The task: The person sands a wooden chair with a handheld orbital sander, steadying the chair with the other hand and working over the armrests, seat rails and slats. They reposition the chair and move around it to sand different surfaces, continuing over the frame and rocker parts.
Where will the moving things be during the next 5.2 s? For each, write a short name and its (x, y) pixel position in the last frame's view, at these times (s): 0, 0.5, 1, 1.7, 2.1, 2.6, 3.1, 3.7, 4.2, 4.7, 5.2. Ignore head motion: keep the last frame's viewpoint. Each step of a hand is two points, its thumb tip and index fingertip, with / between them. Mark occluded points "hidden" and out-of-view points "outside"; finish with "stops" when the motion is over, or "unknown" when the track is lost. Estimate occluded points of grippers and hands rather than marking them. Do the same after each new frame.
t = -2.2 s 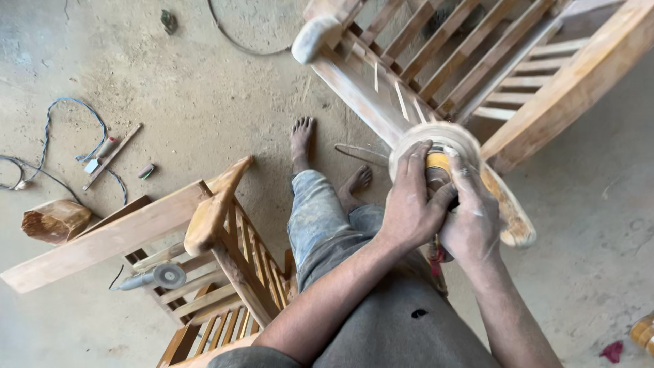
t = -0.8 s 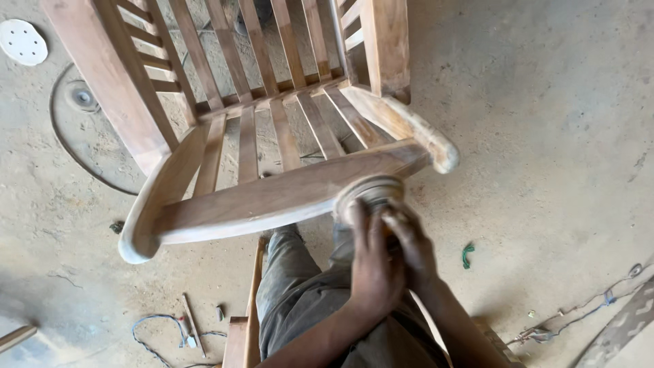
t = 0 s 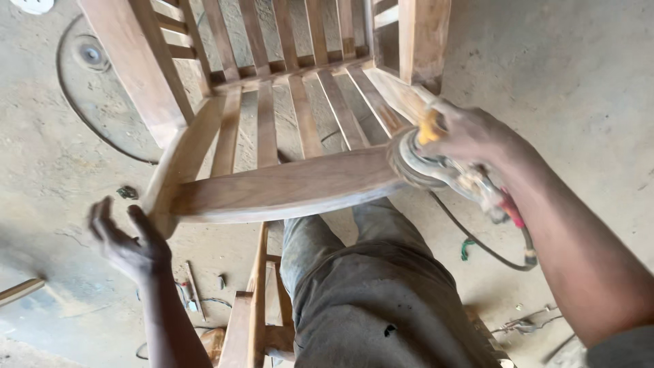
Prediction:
yellow and grey orbital sander: (434, 151) (437, 149) (426, 161) (380, 143) (367, 201) (332, 224) (298, 213) (245, 220) (242, 165) (248, 254) (316, 273)
left hand: (127, 201)/(106, 195) (128, 192)/(127, 175) (131, 190)/(131, 170) (159, 183)/(146, 165) (164, 192)/(147, 172) (161, 197)/(163, 175) (147, 200)/(137, 170) (42, 214)/(20, 199) (15, 226)/outside (26, 172)/outside (122, 200)/(101, 157)
right hand: (424, 156)/(438, 106) (418, 154)/(436, 106) (403, 172)/(431, 113) (360, 157)/(378, 126) (349, 212)/(375, 149) (326, 232)/(338, 190) (295, 226)/(307, 164) (240, 219)/(238, 154) (219, 185)/(251, 115) (243, 257)/(256, 255) (294, 271)/(339, 282)

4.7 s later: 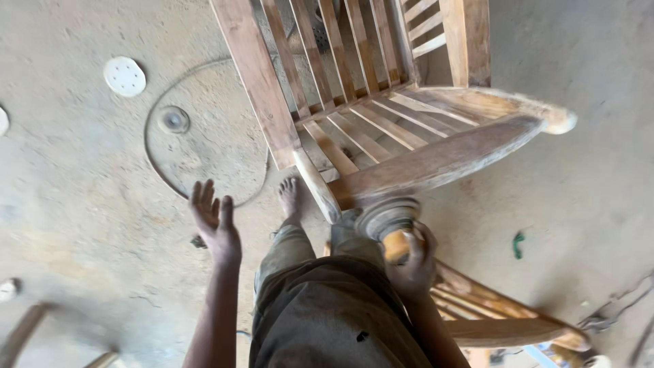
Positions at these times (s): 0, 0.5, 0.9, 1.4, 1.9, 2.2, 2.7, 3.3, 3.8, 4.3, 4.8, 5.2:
yellow and grey orbital sander: (393, 233) (440, 250) (414, 252) (357, 235) (402, 221) (500, 185) (512, 175) (425, 199) (522, 153) (509, 163) (416, 204) (511, 165)
left hand: (227, 186)/(191, 168) (295, 199)/(267, 172) (294, 199)/(275, 168) (276, 159)/(275, 126) (309, 169)/(316, 141) (340, 194)/(340, 167) (345, 195)/(333, 165) (418, 233)/(429, 188) (529, 186)/(531, 153) (549, 191)/(542, 160) (436, 237)/(430, 201) (562, 192)/(556, 157)
right hand: (383, 242)/(409, 227) (421, 251)/(463, 254) (398, 249)/(433, 259) (349, 230)/(379, 236) (395, 209)/(429, 210) (491, 173)/(520, 170) (492, 170)/(534, 159) (424, 187)/(425, 160) (536, 150)/(521, 132) (523, 166)/(531, 151) (406, 214)/(422, 187) (531, 156)/(541, 146)

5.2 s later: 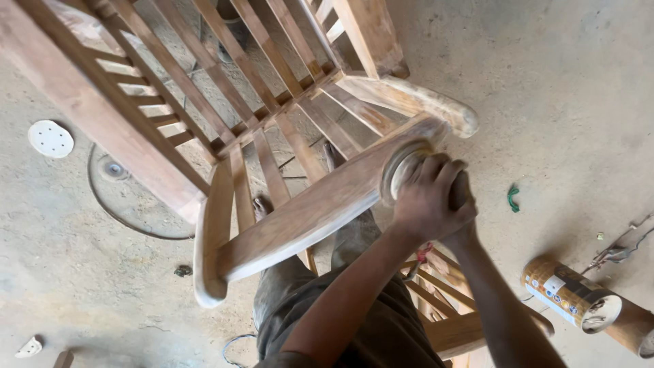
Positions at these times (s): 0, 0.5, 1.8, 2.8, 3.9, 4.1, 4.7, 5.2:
yellow and grey orbital sander: (419, 178) (431, 176) (284, 264) (363, 223) (242, 264) (246, 247) (291, 214) (332, 219)
left hand: (474, 208)/(466, 162) (488, 210)/(478, 161) (298, 299)/(285, 259) (392, 247)/(385, 212) (236, 265)/(240, 238) (240, 203)/(236, 178) (278, 169)/(277, 154) (328, 181)/(326, 161)
right hand: (438, 165)/(453, 146) (466, 170)/(479, 161) (299, 269)/(298, 251) (366, 227)/(374, 207) (232, 263)/(240, 229) (225, 245)/(231, 211) (276, 224)/(285, 192) (330, 218)/(334, 196)

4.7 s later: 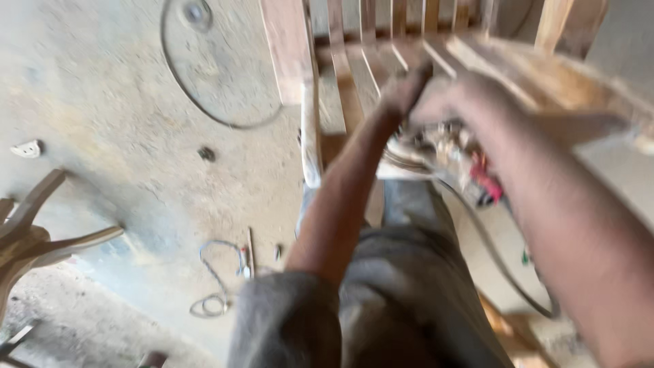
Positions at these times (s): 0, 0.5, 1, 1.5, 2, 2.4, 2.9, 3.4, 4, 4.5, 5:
yellow and grey orbital sander: (427, 138) (458, 165) (474, 182) (491, 185) (511, 170) (531, 147) (565, 147) (600, 147) (594, 150) outside outside
left hand: (463, 79)/(456, 66) (498, 122)/(498, 102) (526, 187)/(521, 165) (527, 195)/(526, 177) (531, 110)/(516, 111) (573, 88)/(559, 76) (618, 88)/(595, 72) outside outside/(635, 126) (649, 2)/outside (423, 195)/(440, 149)
right hand: (410, 140)/(424, 114) (453, 164)/(463, 145) (469, 208)/(482, 178) (490, 211)/(492, 187) (500, 172)/(496, 155) (518, 153)/(535, 146) (543, 149)/(549, 117) (579, 176)/(595, 139) (578, 167)/(594, 148) outside outside

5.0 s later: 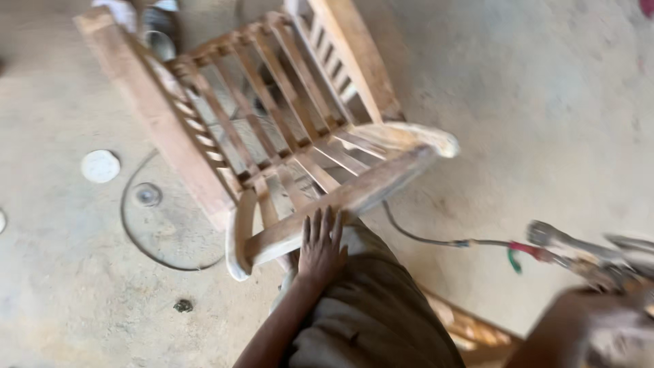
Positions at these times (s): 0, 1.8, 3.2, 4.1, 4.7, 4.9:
yellow and grey orbital sander: (618, 276) (500, 137) (511, 137) (420, 198) (425, 178) (427, 172)
left hand: (348, 251)/(339, 213) (305, 232)/(270, 224) (319, 208)/(307, 206) (398, 251)/(388, 237) (465, 201)/(442, 171) (464, 190)/(443, 160)
right hand: (627, 274)/outside (505, 145)/(538, 115) (524, 149)/(568, 125) (419, 212)/(435, 182) (418, 195)/(428, 170) (420, 181)/(428, 158)

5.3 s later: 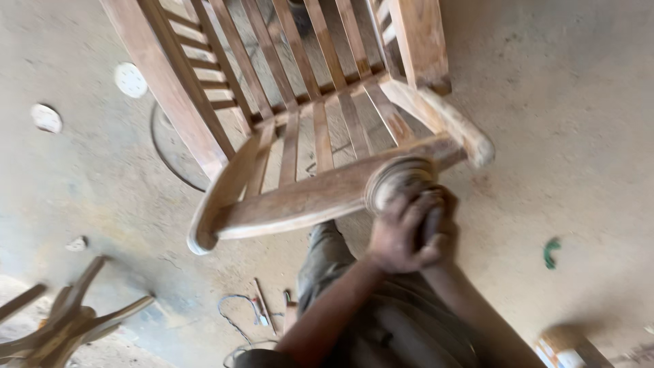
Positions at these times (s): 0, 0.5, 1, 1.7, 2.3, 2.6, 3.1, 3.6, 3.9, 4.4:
yellow and grey orbital sander: (407, 194) (393, 215) (380, 199) (435, 179) (313, 230) (402, 199) (332, 227) (410, 200) (332, 218) (344, 221)
left hand: (435, 239)/(427, 193) (423, 251)/(413, 211) (405, 238)/(398, 198) (482, 215)/(472, 169) (335, 262)/(317, 225) (422, 218)/(417, 190) (341, 238)/(341, 223) (416, 217)/(424, 201) (333, 223)/(343, 209) (335, 226)/(346, 215)
right hand: (399, 205)/(413, 180) (397, 214)/(407, 195) (389, 212)/(398, 191) (435, 186)/(453, 152) (319, 243)/(310, 211) (415, 241)/(421, 188) (364, 257)/(360, 227) (433, 239)/(448, 197) (358, 254)/(355, 214) (359, 256)/(357, 219)

